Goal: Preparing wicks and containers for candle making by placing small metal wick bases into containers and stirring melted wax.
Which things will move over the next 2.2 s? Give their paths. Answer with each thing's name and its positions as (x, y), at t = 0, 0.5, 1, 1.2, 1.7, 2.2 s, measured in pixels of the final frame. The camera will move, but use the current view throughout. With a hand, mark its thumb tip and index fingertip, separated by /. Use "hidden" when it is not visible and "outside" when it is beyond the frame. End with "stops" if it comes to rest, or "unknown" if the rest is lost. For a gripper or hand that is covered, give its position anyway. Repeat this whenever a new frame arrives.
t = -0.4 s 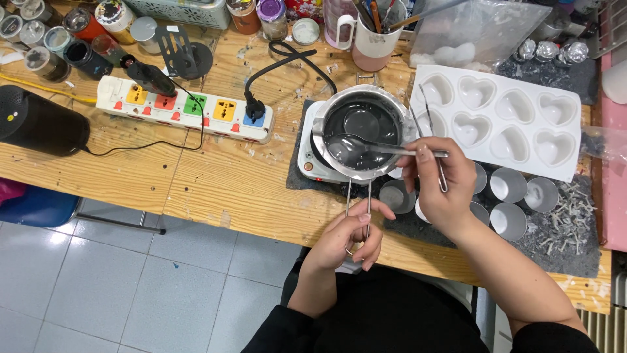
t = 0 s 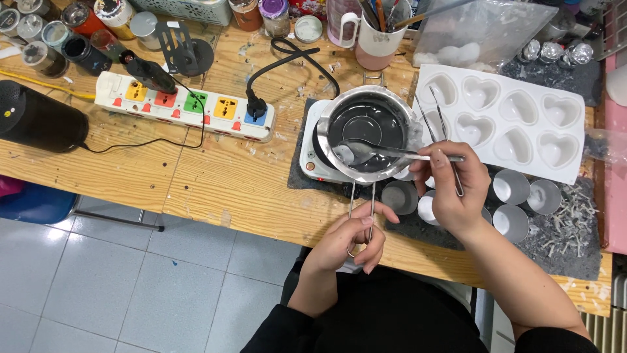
metal spoon: (394, 153) (400, 152) (402, 166) (410, 158) (387, 163) (388, 177)
metal tweezers: (443, 142) (447, 140) (453, 170) (460, 166) (383, 157) (391, 186)
left hand: (368, 218)/(393, 221) (365, 217)/(391, 221) (347, 209)/(381, 216) (337, 202)/(375, 211) (331, 195)/(373, 208) (329, 195)/(371, 205)
right hand: (438, 155)/(430, 151) (446, 155)/(435, 151) (441, 184)/(437, 182) (446, 180)/(439, 176) (413, 182)/(389, 174) (429, 212)/(405, 206)

